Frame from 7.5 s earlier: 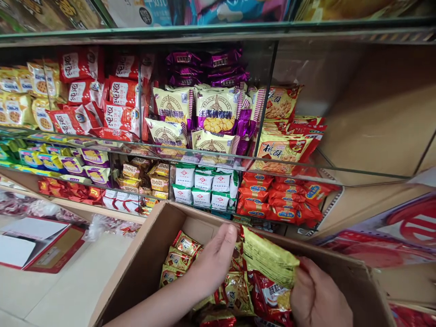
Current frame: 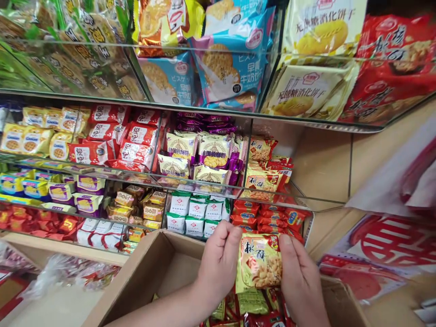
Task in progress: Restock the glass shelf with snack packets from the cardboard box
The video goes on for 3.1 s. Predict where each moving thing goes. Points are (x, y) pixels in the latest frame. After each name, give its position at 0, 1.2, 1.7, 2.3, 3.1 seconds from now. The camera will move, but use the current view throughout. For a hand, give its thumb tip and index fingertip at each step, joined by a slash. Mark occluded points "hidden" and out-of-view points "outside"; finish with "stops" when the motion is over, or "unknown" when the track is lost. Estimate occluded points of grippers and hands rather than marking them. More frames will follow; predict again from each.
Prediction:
yellow walnut cookie packet: (259, 263) (260, 182) (264, 185) stops
red walnut cookie packet: hidden hidden hidden outside (262, 282)
right hand: (281, 239)/(276, 254) (262, 154)/(264, 142) (270, 153)/(277, 139) outside/(267, 325) (283, 257)/(277, 273)

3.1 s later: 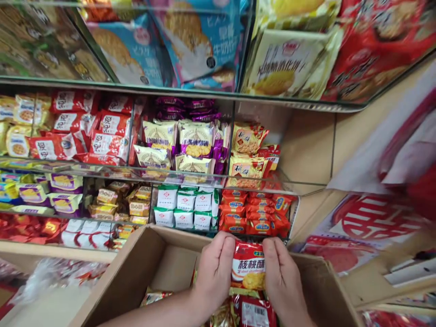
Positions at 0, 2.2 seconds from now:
red walnut cookie packet: (248, 266) (278, 168)
left hand: (231, 237)/(237, 254) (226, 326)/(226, 321)

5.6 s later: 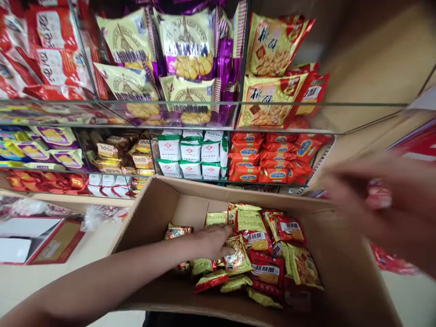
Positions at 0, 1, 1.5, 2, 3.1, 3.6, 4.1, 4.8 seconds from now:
red walnut cookie packet: (257, 241) (260, 234) (268, 218) (317, 187) (292, 83) (313, 91) stops
red walnut cookie packet: (290, 230) (290, 230) (290, 230) (290, 230) (290, 230) (290, 230) (290, 226) (289, 217)
left hand: (235, 257)/(234, 240) (245, 205)/(252, 219) (248, 184)/(247, 205) (253, 176)/(274, 170) (301, 80)/(287, 65) (301, 143)/(327, 127) (289, 220)/(282, 225) (269, 184)/(265, 203)
right hand: (303, 207)/(294, 203) (274, 230)/(269, 221) (292, 201)/(275, 206) unknown

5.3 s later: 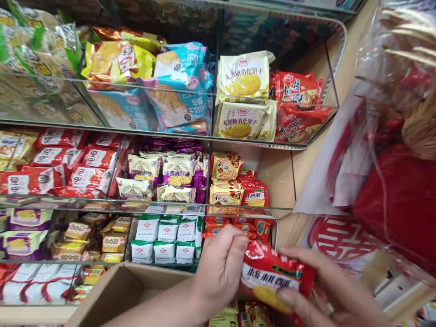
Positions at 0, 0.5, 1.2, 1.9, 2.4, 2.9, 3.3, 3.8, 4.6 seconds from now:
red walnut cookie packet: (274, 277) (256, 194) (253, 190) (258, 198) (258, 198) (258, 198) (258, 198) (258, 198) hidden
red walnut cookie packet: hidden hidden hidden hidden (252, 324) (247, 319) (258, 311) (260, 314) (257, 193)
left hand: (239, 234)/(246, 248) (247, 192)/(242, 176) (247, 192)/(239, 189) unknown
right hand: (289, 275)/(283, 243) (265, 193)/(260, 185) (255, 192)/(254, 181) outside (250, 319)/(253, 325) (247, 312)/(252, 313) (270, 275)/(266, 290) (276, 275)/(268, 281) (254, 178)/(260, 184)

